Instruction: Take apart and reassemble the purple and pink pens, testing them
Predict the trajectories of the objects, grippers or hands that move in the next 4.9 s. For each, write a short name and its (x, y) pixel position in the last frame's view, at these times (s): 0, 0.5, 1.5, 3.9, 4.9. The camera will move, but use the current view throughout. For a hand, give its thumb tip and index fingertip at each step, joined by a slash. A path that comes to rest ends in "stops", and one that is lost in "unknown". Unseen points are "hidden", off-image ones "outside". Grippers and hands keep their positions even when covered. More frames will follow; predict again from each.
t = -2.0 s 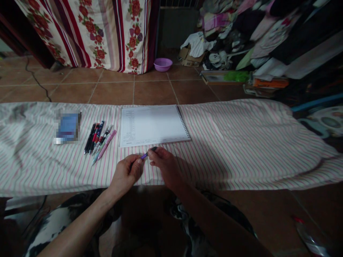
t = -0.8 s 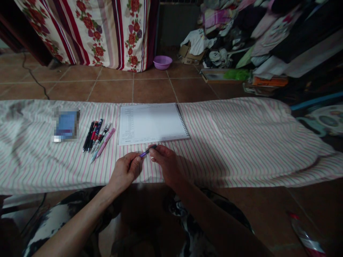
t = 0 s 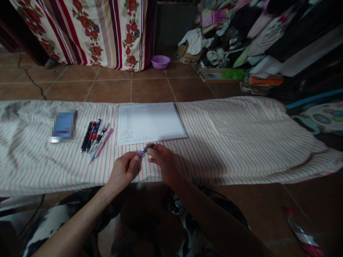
purple pen barrel: (141, 153) (141, 154) (141, 154) (134, 157) (126, 157)
left hand: (139, 157)/(141, 159) (139, 157)/(140, 162) (139, 157)/(141, 163) (133, 160)/(135, 157) (126, 161)/(128, 156)
right hand: (148, 148)/(147, 148) (149, 147)/(149, 150) (148, 149)/(148, 149) (154, 146)/(155, 146) (154, 146)/(154, 146)

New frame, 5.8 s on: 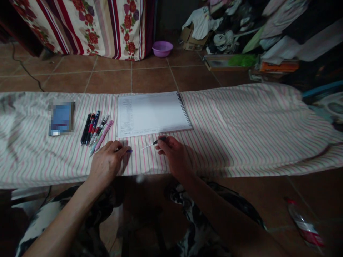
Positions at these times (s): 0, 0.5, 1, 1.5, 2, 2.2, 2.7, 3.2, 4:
purple pen barrel: (127, 149) (128, 151) (124, 150) (122, 152) (121, 153) (121, 153) (118, 150) (120, 149) (112, 152)
left hand: (126, 153)/(129, 147) (126, 152)/(128, 149) (123, 152)/(125, 149) (121, 152)/(122, 150) (118, 154)/(121, 151) (119, 154)/(122, 152) (116, 150)/(118, 146) (118, 150)/(122, 146) (143, 152)/(145, 148)

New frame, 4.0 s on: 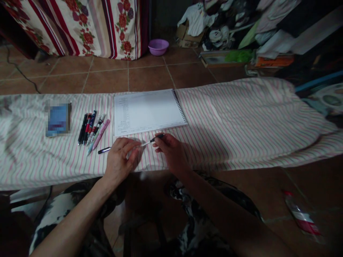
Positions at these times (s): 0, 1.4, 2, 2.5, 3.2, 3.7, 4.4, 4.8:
black pen grip with refill: (155, 138) (153, 138) (153, 137) (155, 133) (152, 133) (170, 121) (168, 124) (165, 125)
left hand: (139, 148)/(141, 144) (145, 145)/(145, 142) (143, 144)/(144, 141) (133, 141)/(135, 140) (136, 143)/(139, 140) (131, 138)/(134, 136) (141, 141)/(143, 139) (138, 140)/(140, 139)
right hand: (156, 138)/(155, 138) (153, 138)/(152, 137) (153, 138)/(152, 135) (154, 136)/(152, 130) (152, 134)/(152, 130) (171, 121)/(171, 120) (171, 122)/(170, 121) (169, 123)/(168, 122)

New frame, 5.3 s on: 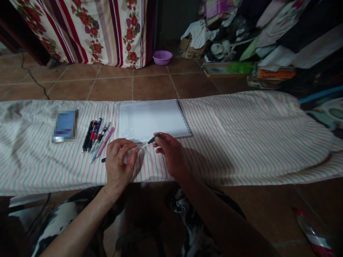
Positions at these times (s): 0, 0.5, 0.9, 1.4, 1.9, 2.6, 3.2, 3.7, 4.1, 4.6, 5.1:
black pen grip with refill: (153, 139) (144, 140) (147, 141) (148, 141) (146, 142) (141, 142) (140, 144) (144, 142) (153, 134) (147, 136) (165, 134)
left hand: (136, 150)/(138, 148) (133, 147)/(135, 146) (141, 147)/(143, 142) (144, 147)/(146, 142) (143, 147)/(145, 144) (139, 146)/(139, 143) (138, 146)/(138, 145) (142, 146)/(141, 142) (143, 150)/(144, 147) (148, 144)/(144, 144) (172, 176)/(174, 175)
right hand: (157, 137)/(155, 135) (146, 140)/(145, 138) (147, 141)/(148, 142) (147, 141)/(149, 142) (146, 143)/(148, 143) (147, 144)/(145, 140) (142, 145)/(142, 142) (146, 142)/(146, 140) (158, 132)/(157, 132) (153, 134)/(152, 134) (170, 131)/(169, 129)

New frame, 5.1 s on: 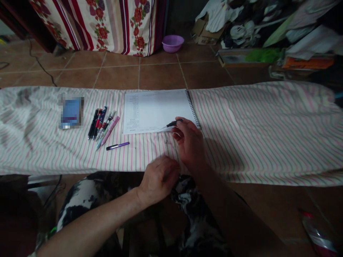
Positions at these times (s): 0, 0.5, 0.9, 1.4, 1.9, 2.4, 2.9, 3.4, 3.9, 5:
black pen grip with refill: (172, 124) (174, 127) (168, 129) (164, 130) (160, 131) (159, 130) (160, 131) (158, 130) (157, 131) (152, 133)
left hand: (177, 168)/(180, 167) (164, 157)/(168, 157) (150, 138)/(150, 138) (153, 139)/(153, 136) (151, 138)/(152, 137) (150, 138)/(151, 137) (151, 138)/(152, 137) (153, 138)/(152, 133) (153, 138)/(153, 133) (149, 137)/(151, 133)
right hand: (179, 122)/(177, 119) (180, 125)/(178, 121) (173, 127)/(171, 123) (168, 128)/(166, 124) (164, 129)/(162, 124) (162, 129)/(162, 125) (164, 127)/(162, 126) (162, 129)/(160, 126) (160, 130)/(159, 125) (160, 130)/(157, 128)

